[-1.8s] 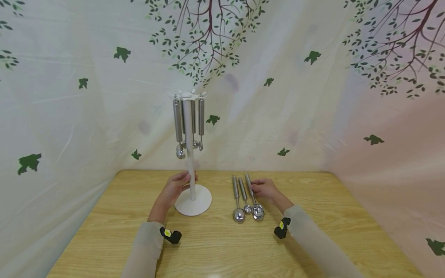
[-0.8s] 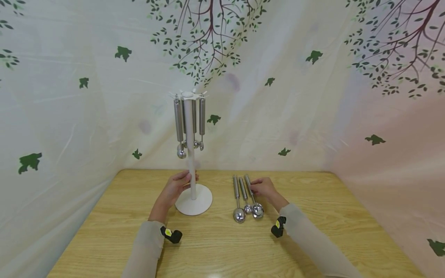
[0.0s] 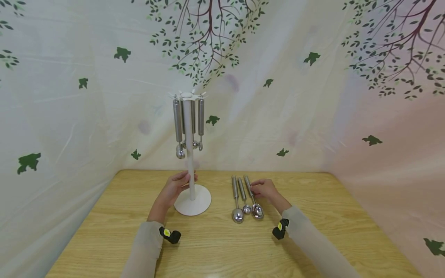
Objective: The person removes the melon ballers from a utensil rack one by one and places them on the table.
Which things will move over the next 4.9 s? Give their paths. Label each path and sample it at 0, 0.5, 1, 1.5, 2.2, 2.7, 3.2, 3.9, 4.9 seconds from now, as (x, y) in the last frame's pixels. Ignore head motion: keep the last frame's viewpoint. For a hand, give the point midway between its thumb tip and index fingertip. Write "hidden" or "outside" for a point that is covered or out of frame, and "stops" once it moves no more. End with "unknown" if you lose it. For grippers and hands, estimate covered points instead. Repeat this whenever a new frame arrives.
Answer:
right hand: (251, 187) (250, 176) (232, 146) (212, 125) (206, 121) (203, 121) (201, 122) (202, 124) (210, 119)

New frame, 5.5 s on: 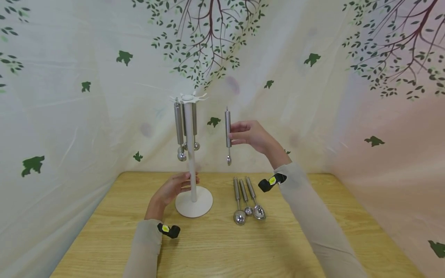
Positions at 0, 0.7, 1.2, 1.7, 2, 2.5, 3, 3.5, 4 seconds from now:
small-headed steel melon baller: (228, 137) (254, 159) (263, 175) (265, 184) (263, 186) (262, 191) (261, 194) stops
right hand: (229, 133) (254, 157) (263, 172) (264, 181) (263, 183) (262, 185) (260, 188) (259, 190) (258, 191)

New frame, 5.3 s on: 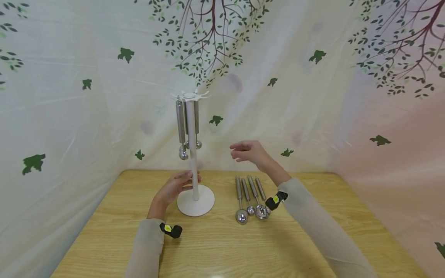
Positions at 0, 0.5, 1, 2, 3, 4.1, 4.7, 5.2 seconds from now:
medium steel melon baller: (197, 124) (197, 124) (197, 124) (197, 124) (201, 120) (236, 145) (258, 168) (266, 178)
right hand: (232, 150) (213, 125) (203, 119) (197, 123) (201, 118) (237, 145) (257, 167) (265, 176)

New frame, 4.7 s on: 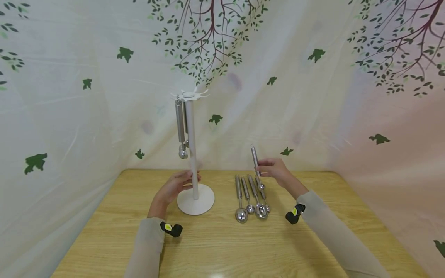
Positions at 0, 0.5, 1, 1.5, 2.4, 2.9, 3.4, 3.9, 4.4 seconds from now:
medium steel melon baller: (257, 167) (266, 177) (269, 183) (270, 189) (270, 193) stops
right hand: (257, 166) (265, 175) (268, 181) (269, 185) (269, 188) stops

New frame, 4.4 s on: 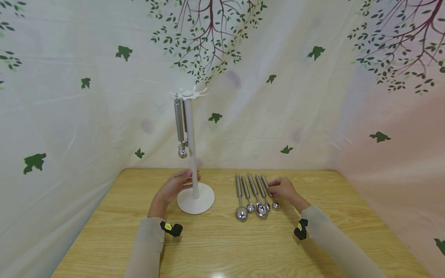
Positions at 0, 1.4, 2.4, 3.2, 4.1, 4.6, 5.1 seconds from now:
right hand: (269, 188) (269, 187) (232, 148) (191, 131) (181, 133) (182, 138) (182, 138)

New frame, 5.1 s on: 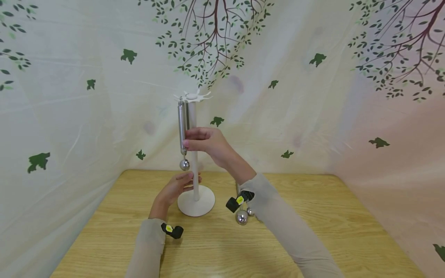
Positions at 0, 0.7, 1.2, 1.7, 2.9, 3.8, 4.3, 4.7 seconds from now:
medium steel melon baller: (182, 134) (181, 135) (178, 134) (187, 147) (244, 163) (274, 178) (275, 185) (277, 190)
right hand: (185, 140) (185, 139) (182, 139) (190, 151) (246, 166) (275, 179) (277, 184) (278, 189)

